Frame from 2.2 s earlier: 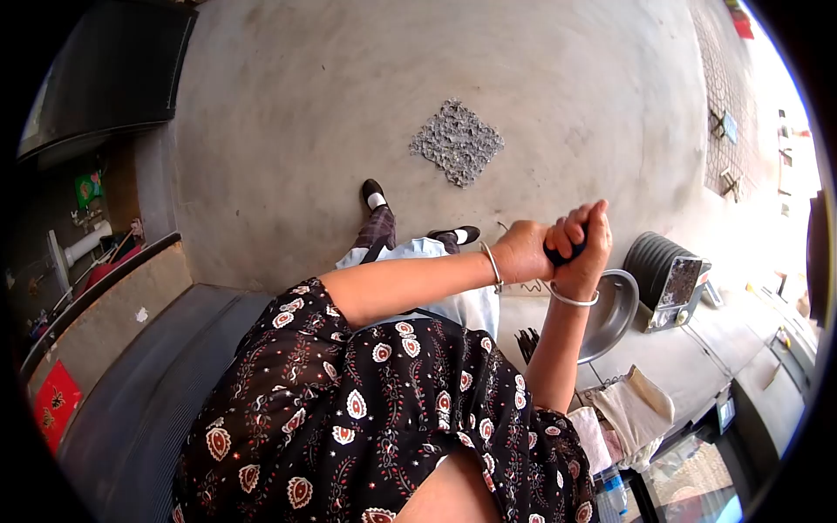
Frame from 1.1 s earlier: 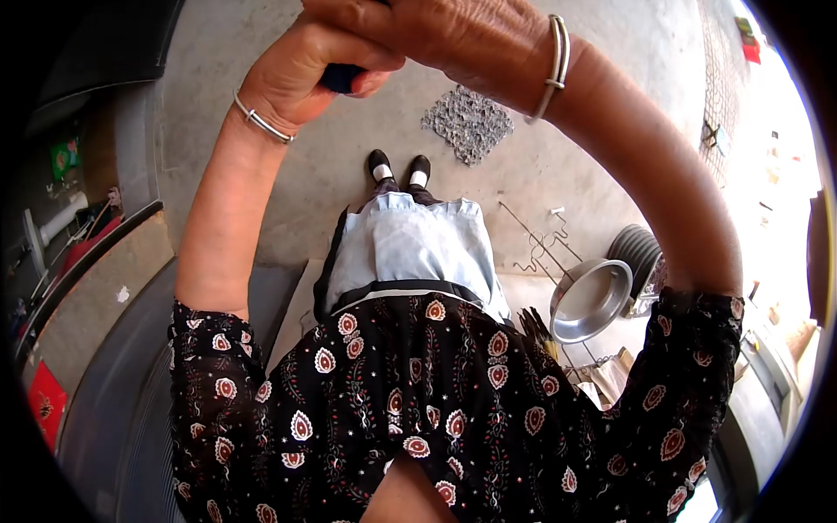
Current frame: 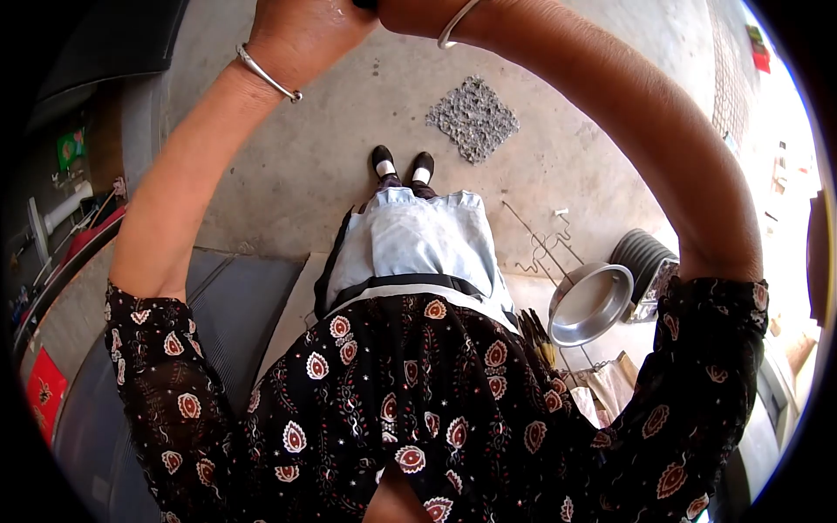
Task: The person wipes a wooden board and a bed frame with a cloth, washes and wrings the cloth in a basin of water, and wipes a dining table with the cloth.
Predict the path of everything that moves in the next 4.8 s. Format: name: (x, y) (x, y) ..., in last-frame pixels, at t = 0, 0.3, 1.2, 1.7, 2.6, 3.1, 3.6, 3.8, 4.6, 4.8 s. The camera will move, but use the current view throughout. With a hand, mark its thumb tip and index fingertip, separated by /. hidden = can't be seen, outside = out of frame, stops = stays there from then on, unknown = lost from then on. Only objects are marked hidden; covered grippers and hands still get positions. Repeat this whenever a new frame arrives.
dark blue cloth: (366, 4) (357, 6) (327, 14) (308, 47) (123, 282) (111, 229) (106, 208) (113, 234) (132, 363) (147, 379)
gray striped mesh curtain panel: (238, 327) (238, 327) (238, 327) (238, 327) (238, 327) (238, 327) (238, 327) (238, 327) (210, 482) (221, 482)
left hand: outside outside outside (281, 21)/(271, 18) (153, 283)/(164, 254) (144, 213)/(146, 217) (116, 202)/(122, 211) (121, 224)/(128, 235) (139, 385)/(145, 386) (156, 402)/(161, 409)
right hand: outside outside (299, 35)/(325, 17) (283, 73)/(311, 60) (109, 317)/(107, 306) (84, 255)/(95, 253) (88, 222)/(94, 220) (95, 249)/(101, 247) (118, 363)/(131, 366) (138, 381)/(150, 380)

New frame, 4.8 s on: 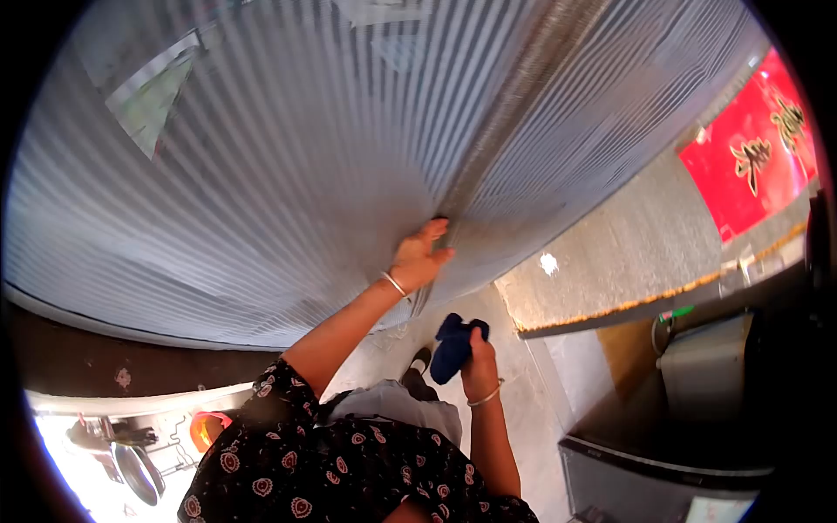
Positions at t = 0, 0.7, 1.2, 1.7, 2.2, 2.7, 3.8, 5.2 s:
dark blue cloth: (455, 345) (434, 150) (400, 101) (340, 66) (316, 56) (303, 11) (359, 4) (355, 1)
gray striped mesh curtain panel: (249, 177) (167, 253) (276, 180) hidden hidden hidden hidden hidden
gray striped mesh curtain panel: (608, 131) (571, 106) (420, 139) hidden hidden hidden hidden hidden
left hand: (451, 254)/(446, 222) (254, 149)/(225, 152) (249, 121)/(244, 119) (331, 84)/(330, 81) (310, 62)/(309, 63) (301, 9)/(302, 8) (302, 17)/(304, 18) outside/(319, 1)
right hand: (479, 328)/(452, 332) (450, 131)/(444, 133) (409, 86)/(404, 90) (339, 54)/(336, 61) (317, 44)/(319, 50) (321, 13)/(320, 7) (356, 2)/(359, 2) (351, 1)/(354, 0)

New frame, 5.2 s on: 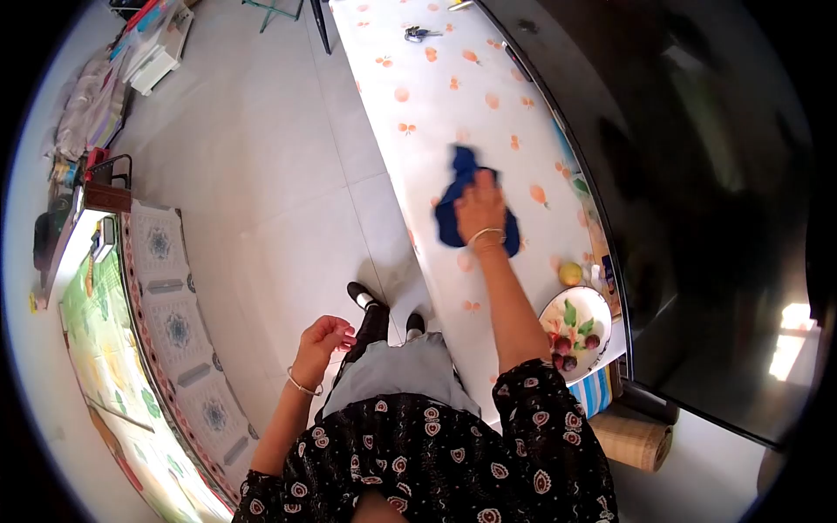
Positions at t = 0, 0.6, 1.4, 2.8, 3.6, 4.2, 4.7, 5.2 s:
dark blue cloth: (472, 205) (429, 116) (387, 50) (426, 15) (363, 22) (358, 14) (354, 8) (343, 13)
bunch of keys: (420, 33) (420, 33) (419, 26) (490, 32) stops
left hand: (343, 329)/(348, 327) (266, 239)/(272, 240) (298, 116)/(301, 117) (300, 115)/(302, 118) (268, 91)/(270, 97) (250, 89)/(253, 93) (259, 86)/(261, 90) (260, 83)/(262, 87)
right hand: (458, 201)/(466, 186) (409, 118)/(423, 98) (376, 48)/(385, 34) (411, 14)/(423, 3) (349, 26)/(357, 13) unknown

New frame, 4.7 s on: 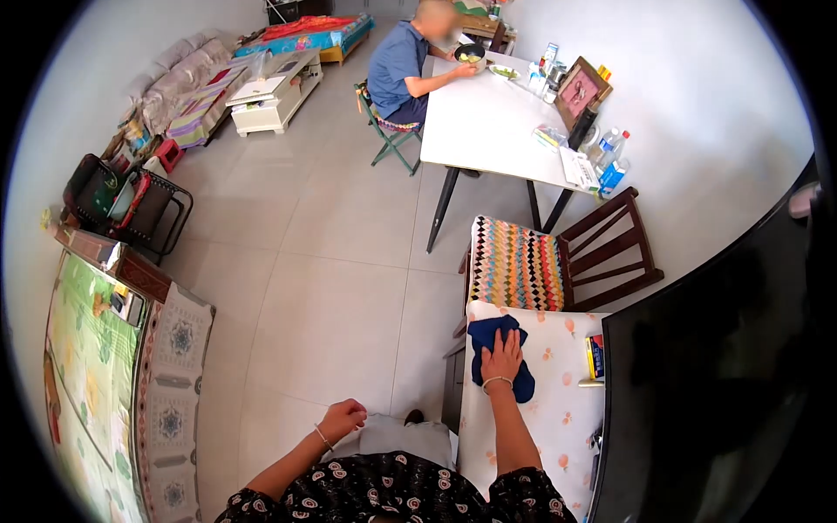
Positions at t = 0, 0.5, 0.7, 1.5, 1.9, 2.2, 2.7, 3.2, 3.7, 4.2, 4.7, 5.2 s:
dark blue cloth: (500, 354) (487, 356) (495, 372) (376, 337) (350, 309) (367, 290) (437, 198) (448, 147) (441, 121) (440, 104) (441, 99) (432, 141)
left hand: (364, 414)/(364, 414) (366, 412)/(367, 412) (362, 408)/(363, 408) (364, 354)/(367, 346) (335, 319)/(342, 316) (348, 280)/(354, 282) (378, 248)/(380, 251) (371, 192)/(374, 196) (401, 178)/(397, 178) (427, 152)/(423, 155) (427, 149)/(421, 150) (416, 146)/(407, 148)
right hand: (485, 349)/(500, 331) (469, 360)/(476, 338) (489, 377)/(499, 356) (381, 346)/(378, 332) (353, 314)/(353, 303) (376, 287)/(379, 282) (440, 194)/(442, 193) (438, 159)/(446, 146) (432, 130)/(437, 119) (435, 111)/(438, 102) (436, 104)/(437, 96) (438, 155)/(428, 143)

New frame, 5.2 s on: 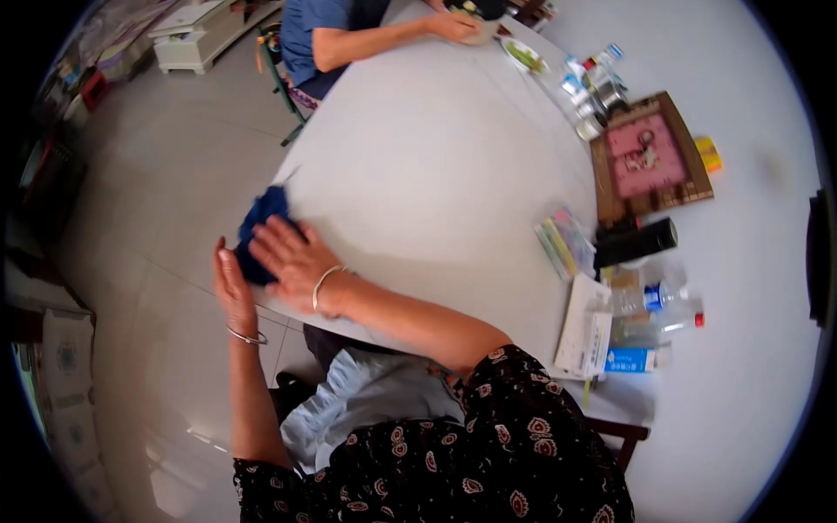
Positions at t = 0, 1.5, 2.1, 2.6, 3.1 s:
dark blue cloth: (267, 235) (539, 208) (441, 206) (406, 285) (395, 268)
clear plastic pack with pastel contents: (564, 243) (593, 228) (597, 240) stops
left hand: (222, 252)/(220, 237) (249, 337)/(236, 321) (296, 340)/(281, 321) (281, 352)/(266, 334) (284, 356)/(263, 332)
right hand: (269, 286)/(256, 242) (531, 213)/(549, 198) (422, 240)/(439, 203) (427, 336)/(427, 296) (401, 316)/(408, 272)

